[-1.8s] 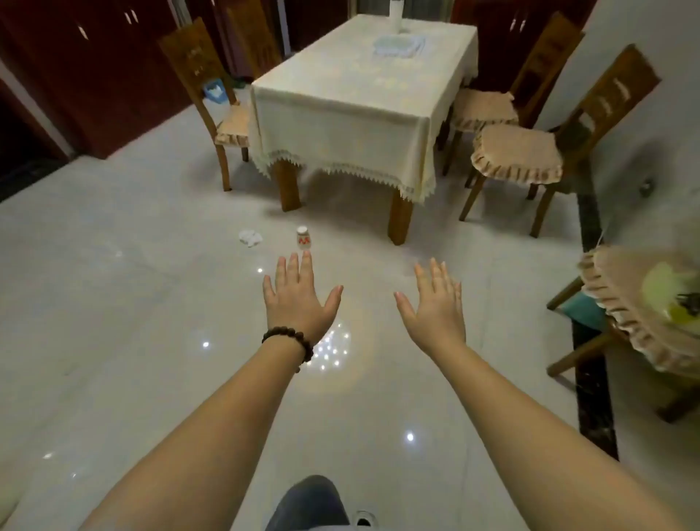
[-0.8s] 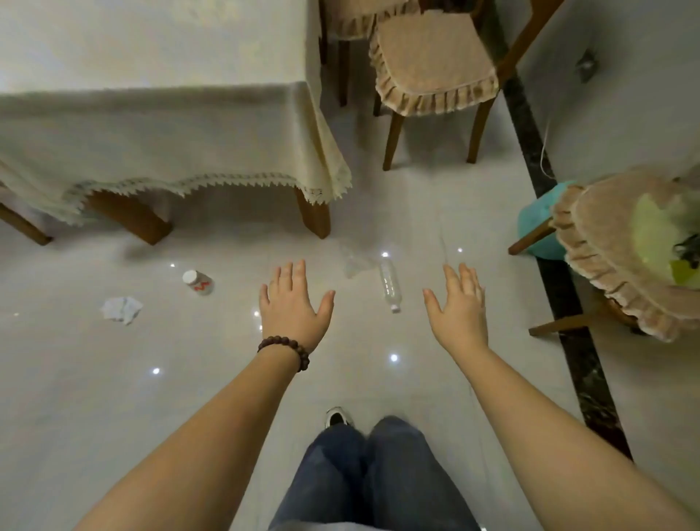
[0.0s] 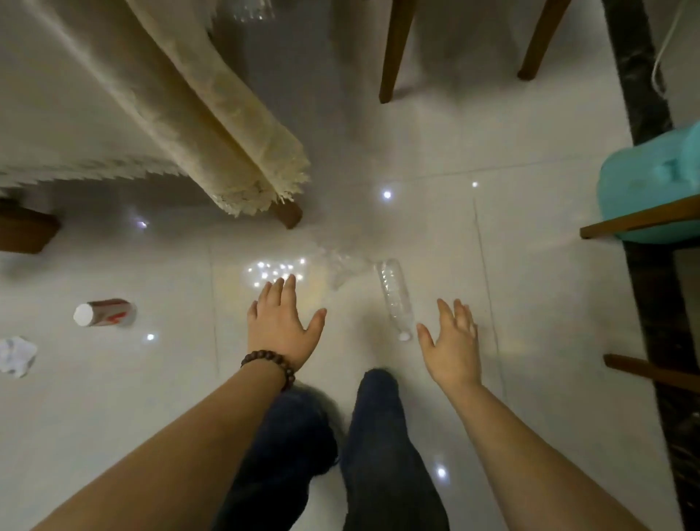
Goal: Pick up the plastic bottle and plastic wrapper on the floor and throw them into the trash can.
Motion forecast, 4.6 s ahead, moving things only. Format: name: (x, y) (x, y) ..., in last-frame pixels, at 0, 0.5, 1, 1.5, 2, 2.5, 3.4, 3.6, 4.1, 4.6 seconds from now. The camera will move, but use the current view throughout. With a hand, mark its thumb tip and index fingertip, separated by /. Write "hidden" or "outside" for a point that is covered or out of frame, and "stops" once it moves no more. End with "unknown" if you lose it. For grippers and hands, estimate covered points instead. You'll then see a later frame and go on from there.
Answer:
clear plastic bottle: (395, 297) (395, 297) (393, 273) (313, 281) outside outside hidden hidden outside outside
clear plastic wrapper: (345, 266) (345, 266) (346, 258) (210, 287) hidden hidden hidden hidden hidden outside
left hand: (320, 304)/(288, 271) (352, 253)/(320, 226) (329, 260)/(325, 255) (186, 308)/(173, 307) unknown
right hand: (422, 322)/(443, 297) (371, 288)/(396, 259) (377, 282)/(399, 255) (269, 313)/(289, 231) unknown

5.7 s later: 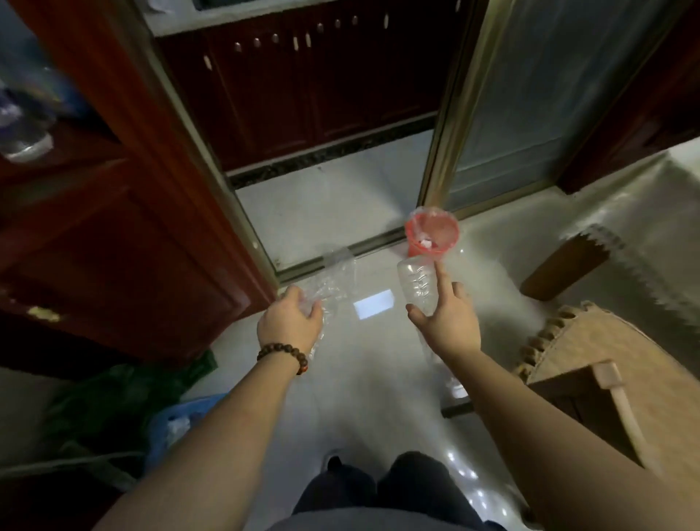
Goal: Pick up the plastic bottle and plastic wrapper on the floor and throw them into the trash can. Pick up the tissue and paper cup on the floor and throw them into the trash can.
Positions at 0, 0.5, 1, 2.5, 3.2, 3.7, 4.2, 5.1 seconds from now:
clear plastic bottle: (421, 296) (477, 187) (478, 189) (436, 207) hidden hidden hidden hidden
clear plastic wrapper: (330, 285) (410, 187) (433, 186) (435, 194) hidden hidden hidden hidden
left hand: (315, 300)/(303, 300) (400, 191)/(390, 192) (429, 190)/(419, 187) (432, 199)/(428, 188) (505, 125)/(508, 108) (541, 187)/(568, 174) (466, 323)/(516, 339) outside
right hand: (411, 305)/(441, 260) (467, 200)/(499, 178) (469, 197)/(495, 185) (444, 204)/(459, 203) (533, 139)/(565, 138) (542, 217)/(577, 236) (430, 356)/(428, 399) outside

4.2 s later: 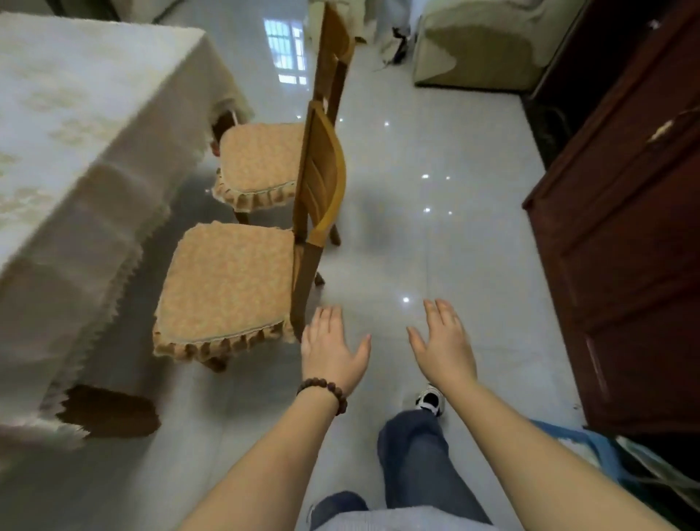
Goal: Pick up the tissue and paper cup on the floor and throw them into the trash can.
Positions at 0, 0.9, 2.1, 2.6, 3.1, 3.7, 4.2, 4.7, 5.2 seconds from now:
left hand: (367, 328)/(335, 297) (508, 152)/(482, 135) (408, 2)/outside outside outside (219, 0)/(216, 9) (229, 29)/(234, 38) (259, 108)/(267, 118) (268, 145)/(271, 151)
right hand: (411, 323)/(429, 298) (551, 163)/(561, 152) (433, 2)/outside outside outside outside (200, 24)/(191, 30) (221, 98)/(214, 104) (222, 130)/(216, 134)

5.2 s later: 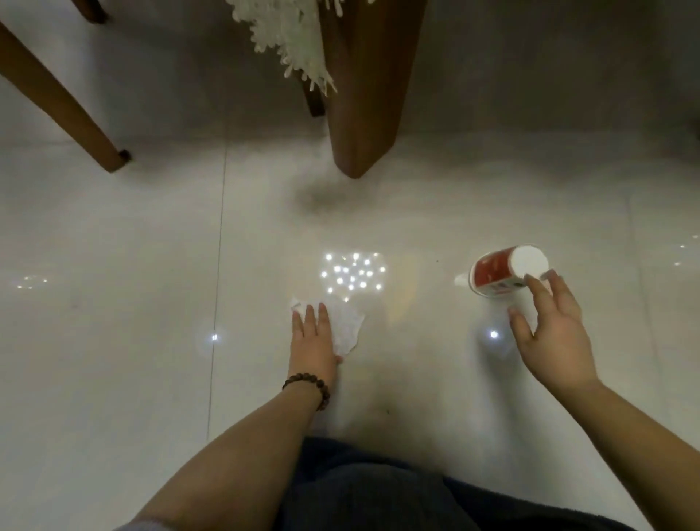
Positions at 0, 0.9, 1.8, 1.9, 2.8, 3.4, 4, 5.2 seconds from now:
crumpled white tissue: (337, 324) (395, 240) hidden hidden hidden hidden hidden outside
red and white paper cup: (506, 270) (491, 265) hidden hidden hidden hidden hidden outside
left hand: (340, 346)/(316, 301) (387, 248)/(384, 223) unknown
right hand: (513, 311)/(528, 277) (492, 277)/(522, 231) unknown

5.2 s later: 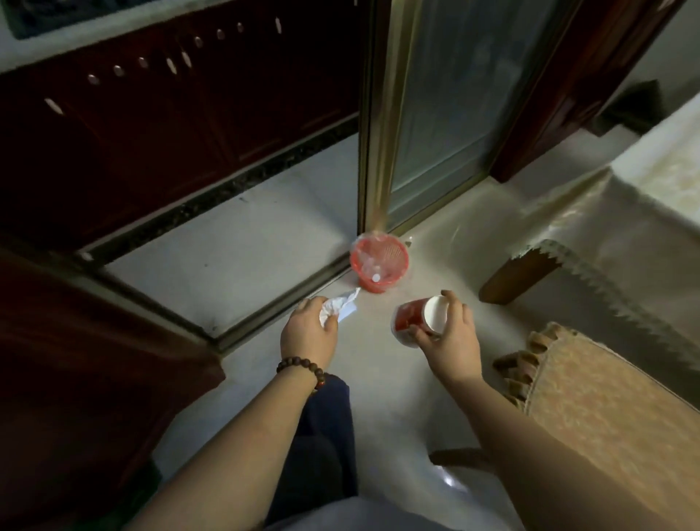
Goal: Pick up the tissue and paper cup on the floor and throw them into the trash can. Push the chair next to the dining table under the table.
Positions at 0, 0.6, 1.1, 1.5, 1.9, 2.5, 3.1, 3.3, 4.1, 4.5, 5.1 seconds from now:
crumpled white tissue: (339, 305) (361, 247) (375, 256) (369, 260) stops
red and white paper cup: (421, 317) (409, 254) (407, 265) (391, 248) (389, 257) stops
wooden chair with peach cushion: (612, 422) (612, 422) (612, 422) (612, 422) (612, 422) (612, 422) (612, 422) (612, 422) (612, 422) (612, 422) (583, 474)
left hand: (331, 313)/(329, 307) (349, 215)/(352, 214) (375, 242)/(372, 230) (361, 247)/(358, 235) (373, 215)/(365, 202) (414, 151)/(412, 128) (471, 301)/(491, 276) (497, 371)/(524, 341) outside outside outside
right hand: (412, 326)/(441, 291) (396, 229)/(422, 217) (398, 251)/(415, 239) (383, 239)/(410, 233) (397, 218)/(421, 214) (449, 190)/(479, 182) (472, 371)/(519, 392) (491, 458)/(544, 495) outside outside outside

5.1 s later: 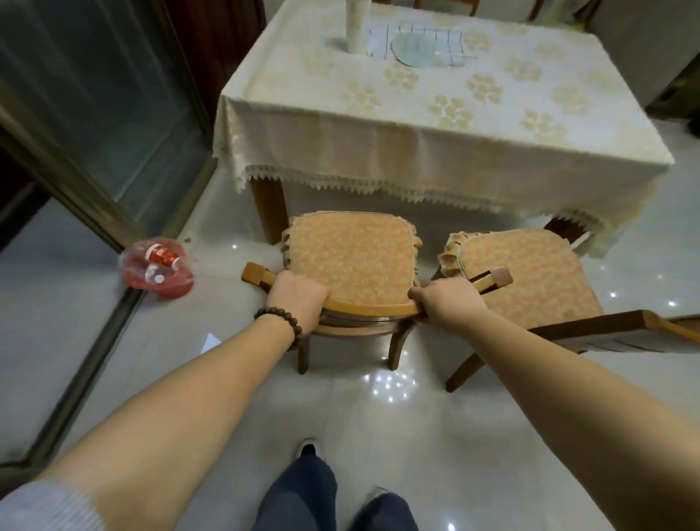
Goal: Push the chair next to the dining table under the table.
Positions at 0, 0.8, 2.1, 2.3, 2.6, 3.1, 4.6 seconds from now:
wooden chair with peach cushion: (354, 290) (315, 228) (315, 123) (309, 117) (309, 114) (323, 108) (304, 89)
left hand: (321, 300)/(321, 298) (268, 233)/(268, 229) (283, 120)/(283, 118) (279, 114)/(279, 111) (289, 118)/(295, 96) (314, 111)/(307, 91) (372, 125)/(374, 108)
right hand: (417, 305)/(412, 293) (353, 252)/(360, 250) (346, 129)/(351, 128) (342, 125)/(345, 124) (348, 133)/(347, 118) (360, 128)/(361, 108) (390, 143)/(414, 128)

